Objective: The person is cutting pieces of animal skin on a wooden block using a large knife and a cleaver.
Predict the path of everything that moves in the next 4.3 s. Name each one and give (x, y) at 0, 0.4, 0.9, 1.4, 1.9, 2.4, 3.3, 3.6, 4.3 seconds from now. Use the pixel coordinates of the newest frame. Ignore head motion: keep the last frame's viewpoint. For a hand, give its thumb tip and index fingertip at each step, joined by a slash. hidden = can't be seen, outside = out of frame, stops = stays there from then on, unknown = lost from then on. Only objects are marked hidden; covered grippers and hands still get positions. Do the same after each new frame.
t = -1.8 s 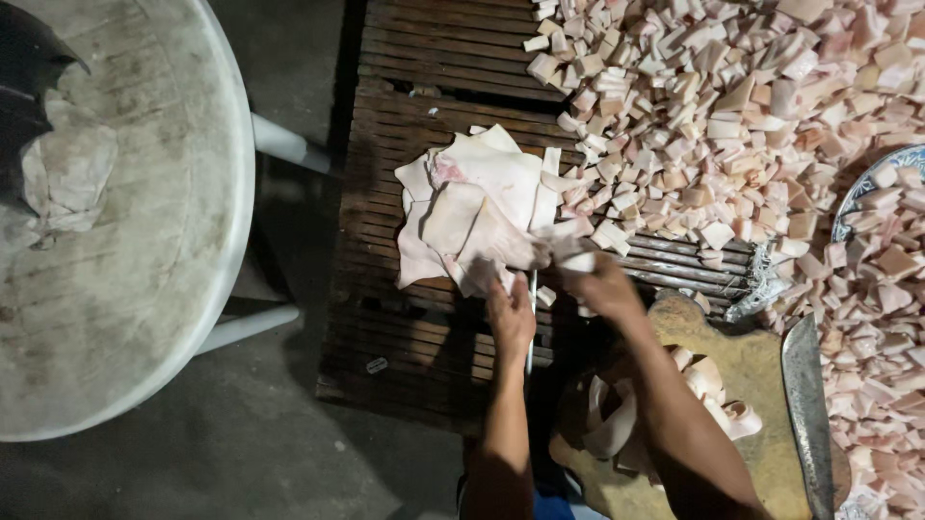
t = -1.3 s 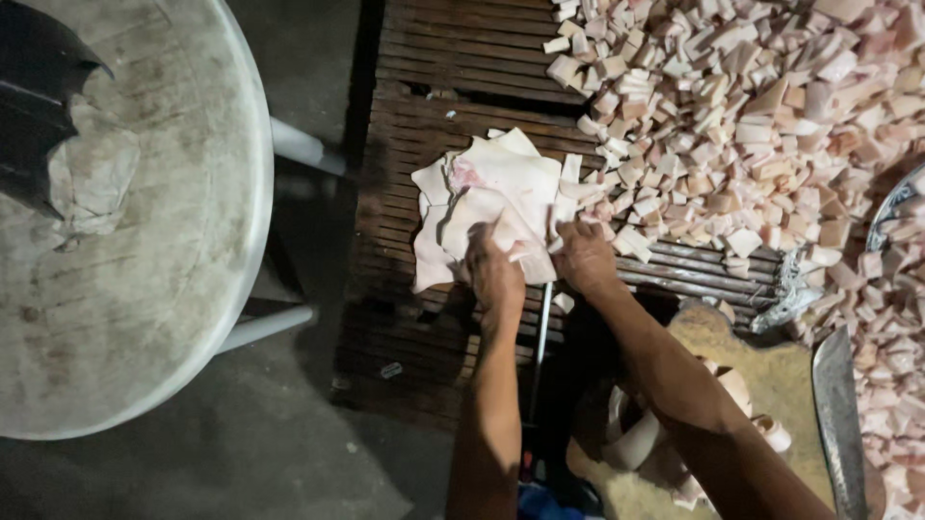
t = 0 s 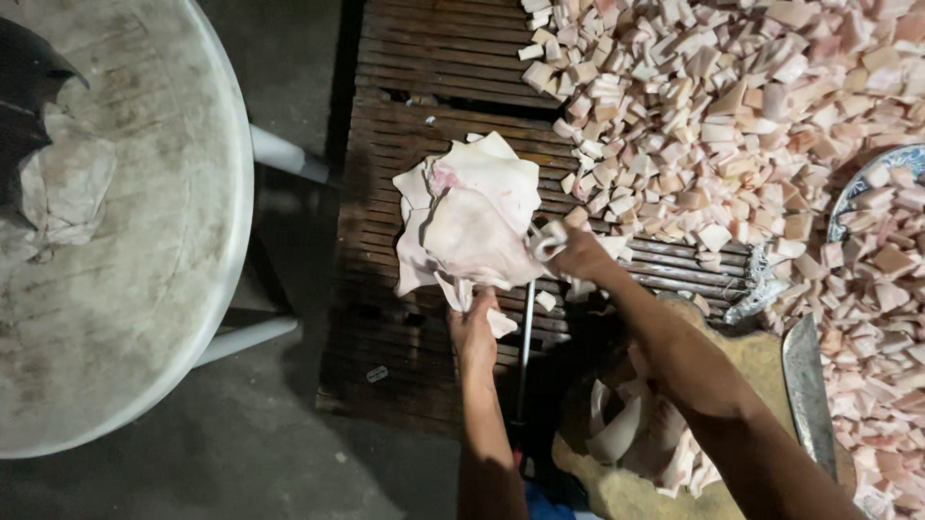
long machete-like knife: (811, 419) (811, 419) (811, 419) (811, 419) (811, 419) (811, 419) (780, 415) (719, 388) (556, 418)
honing steel with red and black handle: (525, 354) (525, 354) (525, 354) (525, 354) (525, 354) (525, 354) (525, 354) (525, 354) (565, 384)
bunch of pale skin strips: (484, 309) (603, 344) (672, 395) hidden hidden hidden hidden hidden hidden
handful of pale skin strips: (552, 241) (674, 369) (739, 410) hidden hidden hidden hidden hidden hidden
short pale skin strip: hidden (556, 258) (556, 258) (542, 239) (666, 397) (691, 381) hidden hidden hidden
left hand: (491, 291)/(476, 277) (627, 366)/(604, 329) (672, 405)/(661, 364) (669, 437)/(648, 372) (677, 453)/(640, 388) (693, 425)/(701, 400) (713, 485)/(716, 463) (569, 420)/(560, 401) (543, 467)/(524, 449)
right hand: (536, 258)/(562, 222) (649, 390)/(646, 358) (695, 393)/(709, 355) (566, 253)/(569, 238) (672, 452)/(686, 376) (714, 447)/(716, 405) (749, 510)/(756, 479) (698, 519)/(695, 507) outside/(648, 519)

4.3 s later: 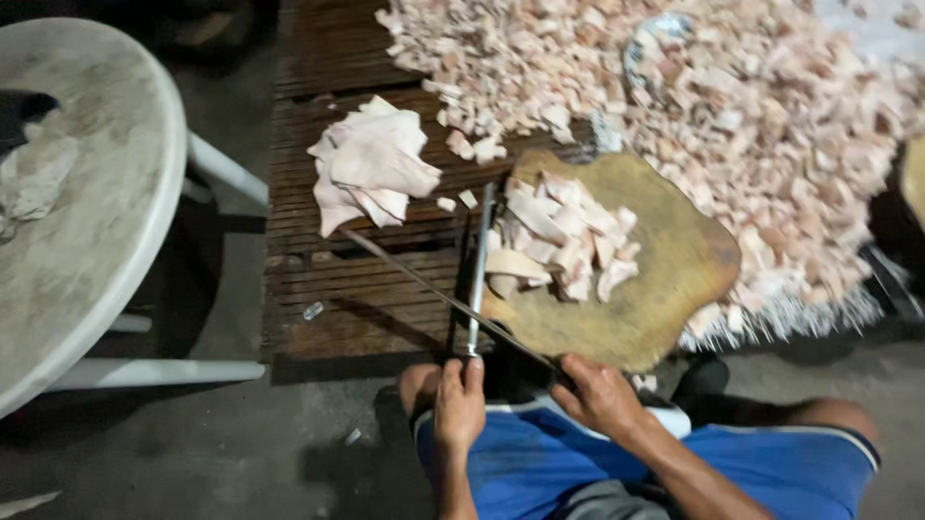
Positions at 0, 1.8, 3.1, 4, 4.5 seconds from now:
long machete-like knife: (477, 318) (609, 292) (675, 346) (652, 337) (616, 346)
honing steel with red and black handle: (478, 289) hidden (717, 296) (786, 278) (715, 292)
right hand: (556, 391)/(563, 372) (653, 431)/(661, 425) (695, 440)/(699, 429) (673, 428)/(680, 401) (674, 440)/(679, 404)

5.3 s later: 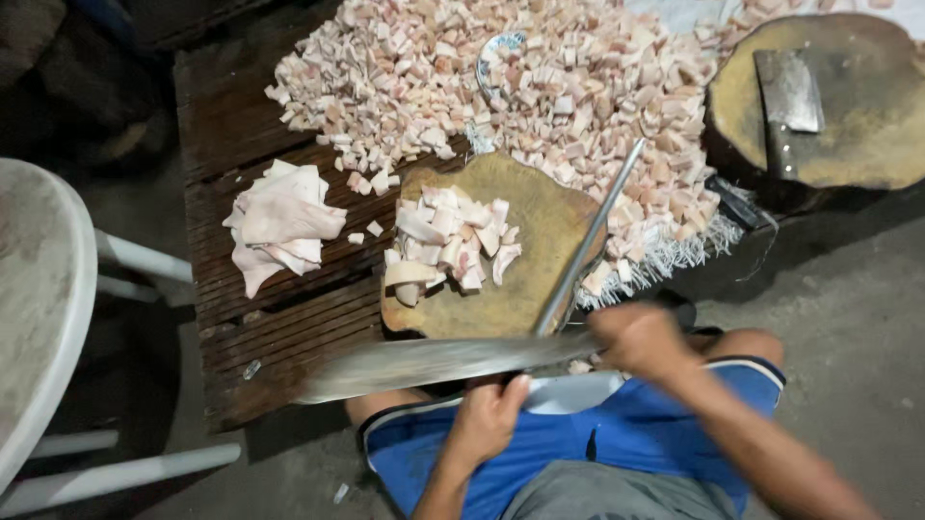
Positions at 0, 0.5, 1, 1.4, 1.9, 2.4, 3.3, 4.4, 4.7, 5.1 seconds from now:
long machete-like knife: (470, 358) (463, 342) (835, 146) (527, 318) (523, 325) (518, 322) hidden (379, 329) (399, 321) (474, 279)
honing steel with red and black handle: (581, 253) (598, 258) (647, 271) (576, 244) (554, 243) (545, 249) (526, 266) (371, 331) (370, 331) (354, 323)
left hand: (516, 382)/(515, 377) (546, 375)/(546, 372) (546, 371)/(540, 359) (512, 339)/(508, 326) (504, 344)/(498, 338) (500, 345)/(499, 334) (498, 369)/(495, 375) (408, 360)/(413, 365) (415, 362)/(401, 369) (429, 309)/(414, 282)
right hand: (608, 355)/(618, 334) (606, 364)/(608, 339) (728, 282)/(734, 281) (595, 393)/(590, 367) (594, 388)/(589, 361) (578, 405)/(572, 384) (638, 335)/(649, 311) (453, 382)/(447, 366) (456, 375)/(454, 371) (510, 348)/(509, 340)

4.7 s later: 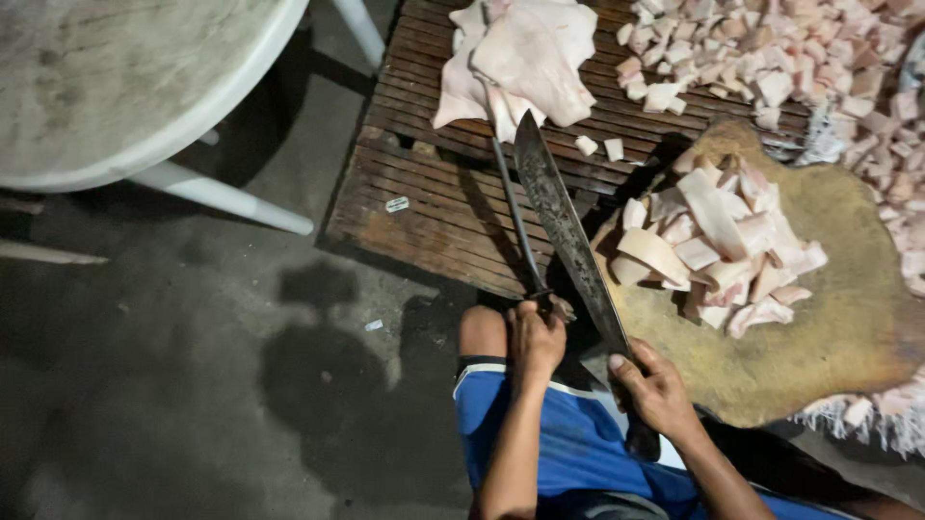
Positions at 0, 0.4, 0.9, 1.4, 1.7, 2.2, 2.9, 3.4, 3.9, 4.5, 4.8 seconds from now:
long machete-like knife: (578, 260) (707, 277) (829, 360) (882, 365) (852, 345) outside (852, 335) (846, 341) (813, 370) (881, 358) (905, 372)
flat pale skin strip: (653, 254) (653, 254) (826, 330) (795, 323) (809, 326) (839, 332) (832, 330) (821, 330) (839, 332) hidden hidden
long pale skin strip: hidden hidden hidden hidden hidden hidden hidden hidden hidden (742, 230) (823, 252)
left hand: (555, 305)/(532, 299) (641, 280)/(648, 240) (789, 333)/(783, 315) (781, 327)/(777, 317) (784, 321)/(778, 300) (806, 323)/(799, 311) (807, 328)/(796, 317) (791, 327)/(779, 322) (759, 268)/(764, 235) (771, 253)/(772, 241) (859, 295)/(855, 278)
right hand: (613, 361)/(607, 351) (699, 379)/(699, 368) (803, 435)/(840, 408) (845, 464)/(906, 435) (820, 451)/(877, 415) (905, 479)/outside (844, 458)/(890, 406) (835, 461)/(890, 415) (815, 491)/(857, 439) (855, 433)/(901, 400) (873, 445)/(922, 417)

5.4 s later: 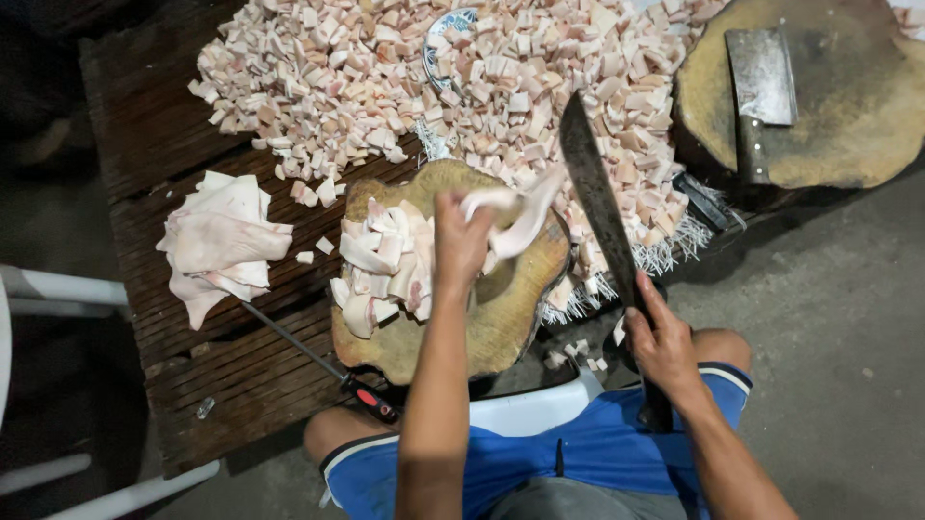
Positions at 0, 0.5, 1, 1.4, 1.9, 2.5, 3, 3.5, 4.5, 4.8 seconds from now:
long machete-like knife: (610, 238) (568, 260) (565, 229) (561, 259) (585, 261) (537, 298) (502, 344) (476, 324) (621, 280) (608, 286)
long pale skin strip: (506, 217) (495, 302) (492, 313) (454, 296) (517, 260) (476, 292) (464, 338) (448, 343) (486, 326) (486, 326)
narrow pale skin strip: hidden hidden hidden hidden hidden (529, 222) (529, 222) (529, 222) (535, 215) (514, 211)
left hand: (491, 216)/(471, 200) (496, 273)/(510, 282) (490, 282)/(506, 288) (458, 262)/(470, 268) (526, 237)/(498, 212) (488, 299)/(447, 283) (446, 355)/(411, 350) (430, 351)/(400, 352) (536, 229)/(519, 225) (507, 226)/(499, 226)
right hand: (630, 313)/(639, 274) (610, 343)/(608, 299) (625, 346)/(621, 296) (622, 341)/(608, 289) (620, 336)/(621, 292) (592, 375)/(584, 328) (595, 423)/(569, 376) (587, 413)/(555, 371) (646, 354)/(650, 313) (644, 364)/(647, 320)

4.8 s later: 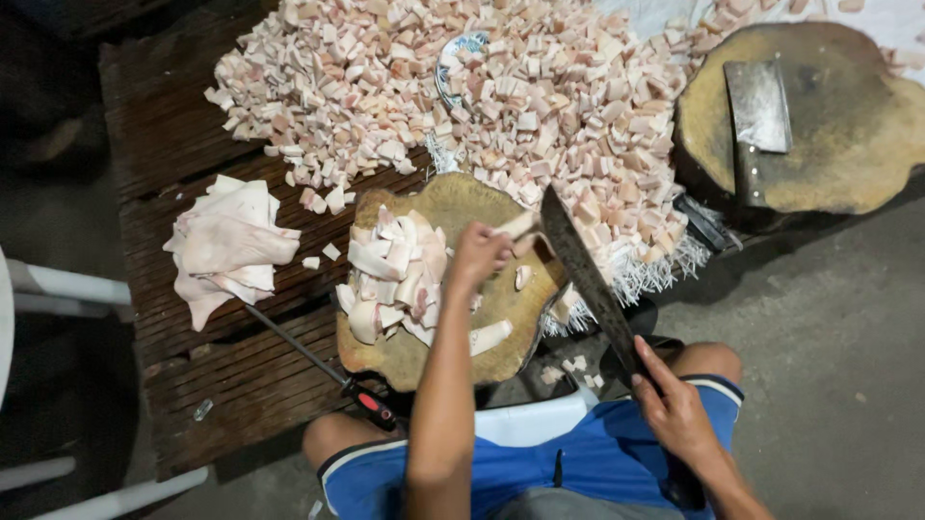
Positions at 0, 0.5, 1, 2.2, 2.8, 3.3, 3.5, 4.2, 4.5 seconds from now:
long machete-like knife: (604, 303) (594, 325) (592, 324) (583, 262) (567, 282) (595, 255) (598, 263) (565, 265) (614, 226)
narrow pale skin strip: (513, 227) (532, 240) (506, 218) (463, 236) (463, 236) (476, 233) (509, 222) (547, 267) (544, 272)
left hand: (507, 241)/(499, 240) (511, 247)/(497, 222) (504, 222)/(501, 219) (526, 297)/(523, 288) (488, 272)/(491, 259) (477, 247)/(470, 232) (511, 244)/(506, 224) (532, 289)/(534, 271) (543, 289)/(531, 256)
right hand: (638, 381)/(641, 338) (654, 420)/(650, 371) (648, 406)/(645, 357) (631, 354)/(627, 302) (620, 374)/(613, 322) (630, 329)/(630, 283) (629, 332)/(632, 289) (617, 346)/(610, 299) (645, 333)/(653, 288)

